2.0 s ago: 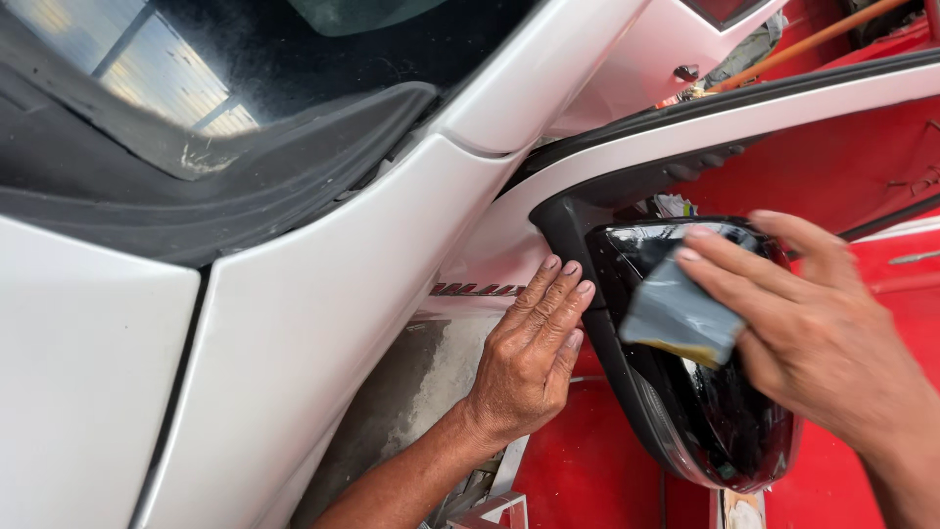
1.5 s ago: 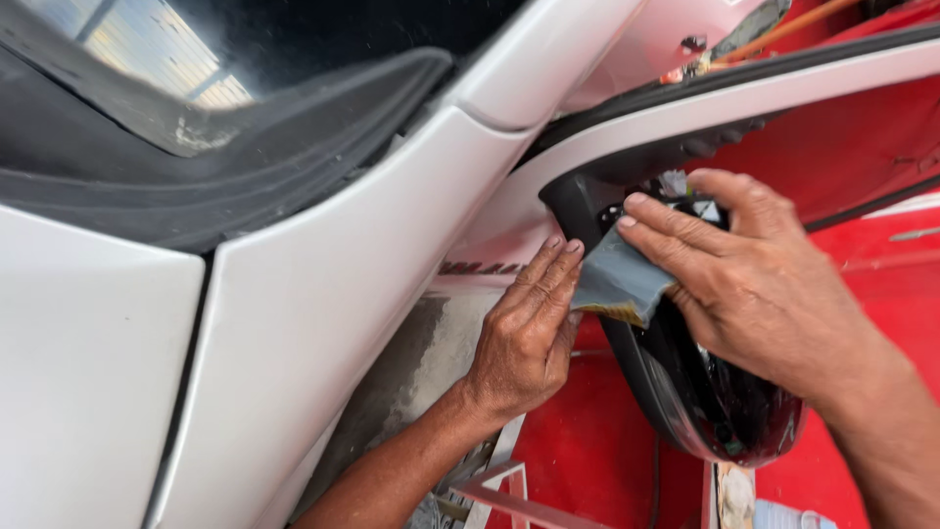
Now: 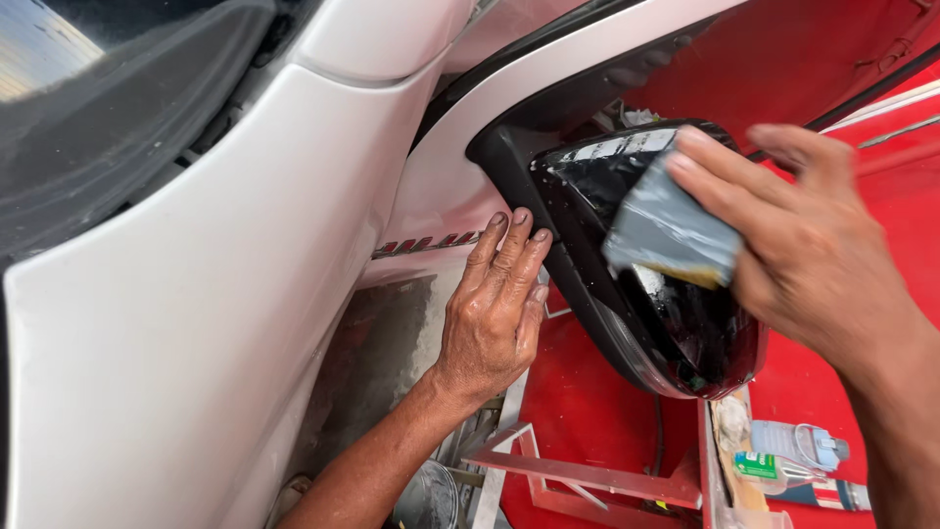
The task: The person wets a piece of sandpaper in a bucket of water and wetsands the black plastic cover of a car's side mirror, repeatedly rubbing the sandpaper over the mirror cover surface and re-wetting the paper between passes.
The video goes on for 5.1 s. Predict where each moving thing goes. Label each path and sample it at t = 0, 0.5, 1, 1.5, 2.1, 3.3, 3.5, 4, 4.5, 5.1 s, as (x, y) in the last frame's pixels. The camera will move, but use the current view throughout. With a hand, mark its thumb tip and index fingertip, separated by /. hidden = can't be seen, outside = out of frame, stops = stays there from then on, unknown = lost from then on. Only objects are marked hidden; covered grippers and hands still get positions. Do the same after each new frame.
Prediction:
worn grey sandpaper with curled yellow edge: (668, 228) (627, 289) (557, 252) (613, 315) (714, 258) (724, 312) (741, 323) (674, 229) (673, 398) (594, 301)
left hand: (535, 290)/(543, 233) (534, 290)/(543, 234) (531, 290)/(544, 240) (530, 288)/(543, 239) (526, 228)/(576, 176) (517, 341)/(563, 326) (519, 341)/(561, 329) (526, 330)/(572, 311) (497, 236)/(560, 187) (501, 251)/(559, 202)
right hand: (736, 234)/(677, 167) (692, 279)/(649, 202) (646, 283)/(611, 218) (672, 317)/(636, 244) (772, 290)/(745, 226) (657, 337)/(726, 304) (647, 328)/(722, 297) (628, 287)/(697, 249) (666, 388)/(688, 339) (623, 364)/(641, 308)

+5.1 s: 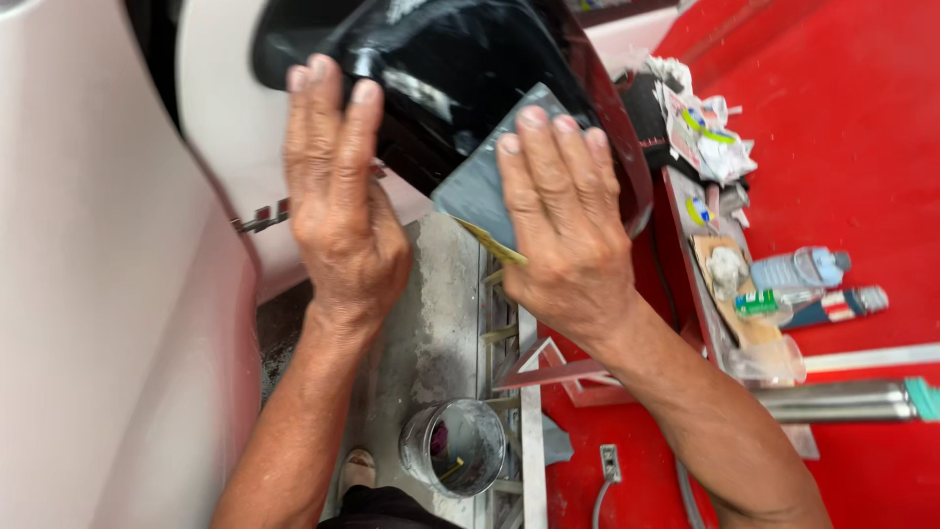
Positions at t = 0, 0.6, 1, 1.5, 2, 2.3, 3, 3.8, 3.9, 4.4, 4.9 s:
worn grey sandpaper with curled yellow edge: (492, 184) (524, 214) (561, 237) (573, 236) (543, 181) (583, 207) (603, 221) (580, 273) (505, 225) (477, 189) (656, 312)
left hand: (354, 161)/(371, 80) (413, 27)/outside (412, 35)/outside (420, 36)/outside (421, 41)/outside (420, 42)/outside (426, 37)/outside (411, 39)/outside (409, 34)/outside (425, 51)/outside (589, 240)/(558, 124)
right hand: (548, 239)/(534, 171) (550, 263)/(565, 183) (554, 265)/(574, 187) (571, 237)/(572, 161) (574, 235)/(574, 158) (577, 224)/(577, 153) (572, 215)/(562, 137) (558, 301)/(588, 203) (544, 292)/(569, 205) (530, 250)/(536, 178) (659, 318)/(658, 294)

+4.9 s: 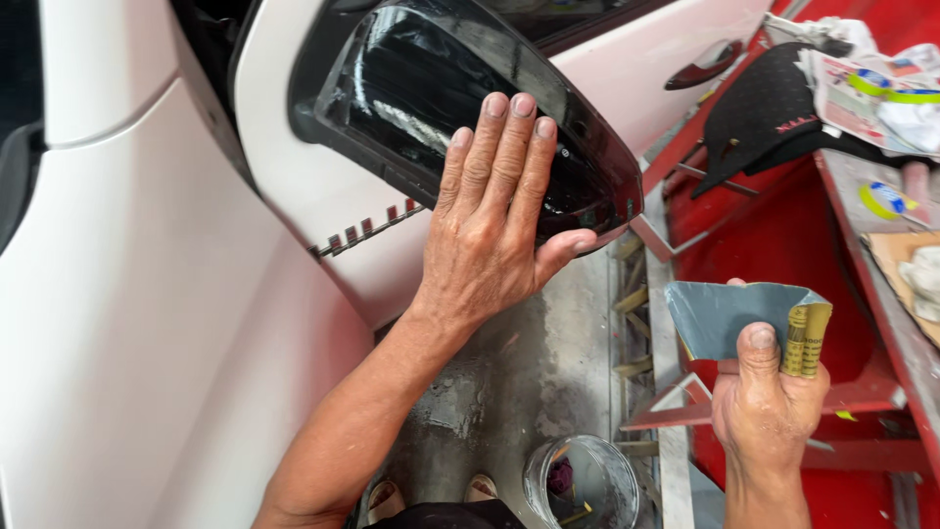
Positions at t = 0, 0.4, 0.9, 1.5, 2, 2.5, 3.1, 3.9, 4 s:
worn grey sandpaper with curled yellow edge: (746, 322) (675, 306) (586, 369) (592, 330) (647, 267) (660, 183) (645, 197) (677, 349) (658, 369)
left hand: (596, 233)/(540, 121) (608, 292)/(587, 214) (576, 359)/(571, 338) (583, 351)/(575, 335) (626, 347)/(612, 325) (480, 332)/(483, 324) (520, 160)/(495, 109) (636, 366)/(624, 334) (616, 367)/(600, 349)
right hand: (748, 328)/(750, 299) (682, 309)/(684, 289) (607, 383)/(595, 362) (620, 330)/(614, 304) (631, 269)/(638, 256) (609, 195)/(656, 191) (591, 177)/(644, 176) (681, 340)/(687, 328) (657, 356)/(670, 343)

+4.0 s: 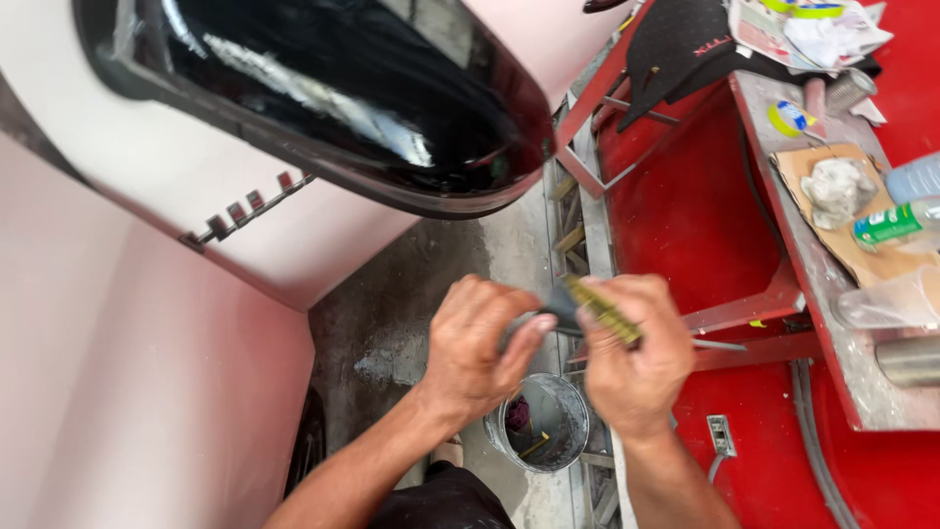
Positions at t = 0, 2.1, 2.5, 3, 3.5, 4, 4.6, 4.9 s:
worn grey sandpaper with curled yellow edge: (587, 312) (519, 454) (520, 422) stops
rolled yellow-backed sandpaper sheet: hidden (541, 432) (540, 445) (535, 459) (533, 465) (533, 461) (526, 467) (524, 465)
left hand: (546, 317)/(529, 301) (519, 437)/(524, 421) (540, 455)/(534, 446) (536, 451)/(538, 447) (530, 452)/(533, 450) (526, 450)/(525, 444) (526, 458)/(526, 459) (526, 456)/(523, 455)
right hand: (582, 303)/(595, 287) (536, 411)/(533, 412) (533, 442)/(538, 438) (532, 471)/(537, 466) (538, 476)/(535, 475) (538, 472)/(535, 470) stops

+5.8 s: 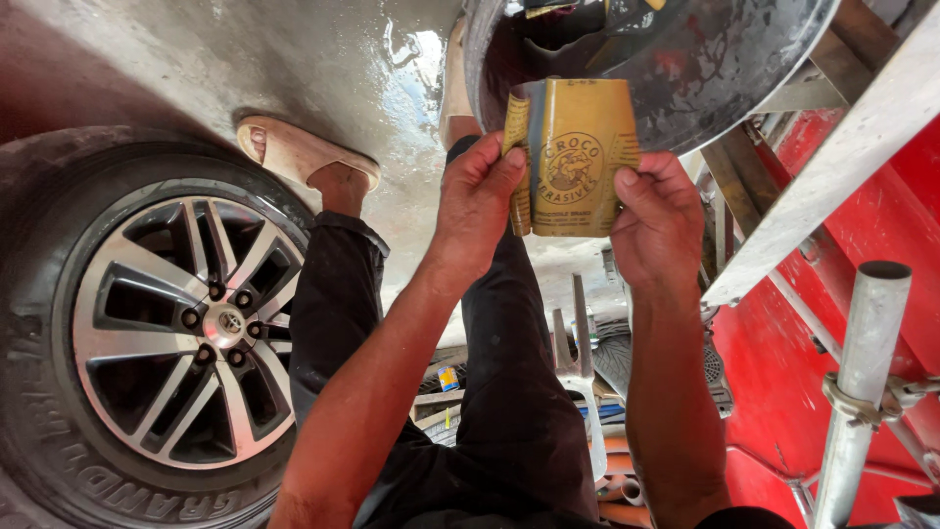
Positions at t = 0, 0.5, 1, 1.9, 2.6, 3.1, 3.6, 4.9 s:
rolled yellow-backed sandpaper sheet: (580, 157) (601, 154) (641, 35) (595, 52) stops
grey sandpaper sheet with yellow printed back: (517, 162) (522, 129) (496, 176) (537, 164) (547, 199) (536, 217) (563, 220) (555, 184)
left hand: (527, 141)/(544, 126) (492, 128)/(494, 108) (513, 151)/(536, 152) (528, 164)/(512, 146) (489, 187)/(478, 176) (459, 218)/(462, 229) (493, 209)/(487, 199) (500, 198)/(507, 179)
right hand: (624, 160)/(631, 147) (639, 149)/(650, 126) (611, 75)/(637, 36) (567, 167)/(547, 115) (594, 183)/(587, 173) (582, 241)/(579, 253) (598, 215)/(612, 192) (599, 189)/(578, 168)

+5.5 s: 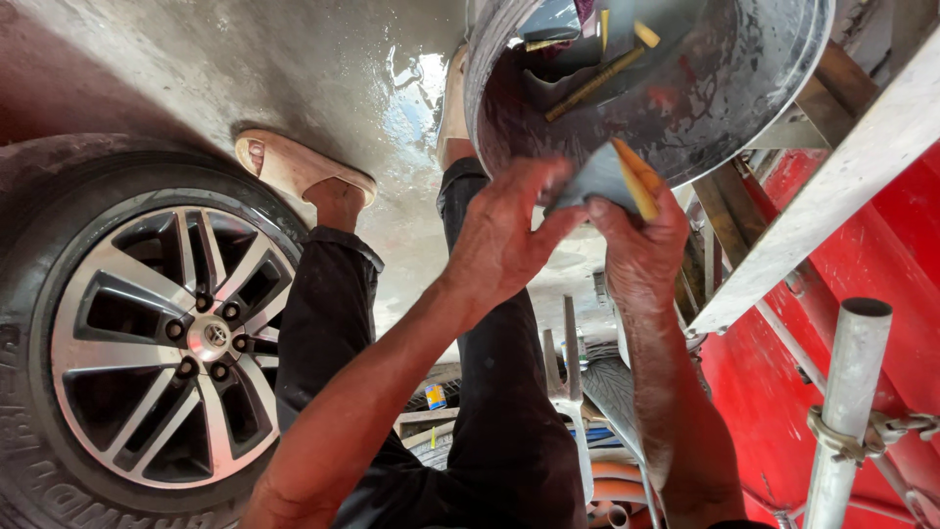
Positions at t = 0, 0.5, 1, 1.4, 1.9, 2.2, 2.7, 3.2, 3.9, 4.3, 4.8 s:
grey sandpaper sheet with yellow printed back: (607, 179) outside outside (608, 204) (604, 411) outside hidden hidden hidden hidden hidden
right hand: (590, 198)/(614, 145) outside outside (642, 209)/(607, 167) (564, 347)/(542, 237) (277, 430)/(243, 209) outside unknown

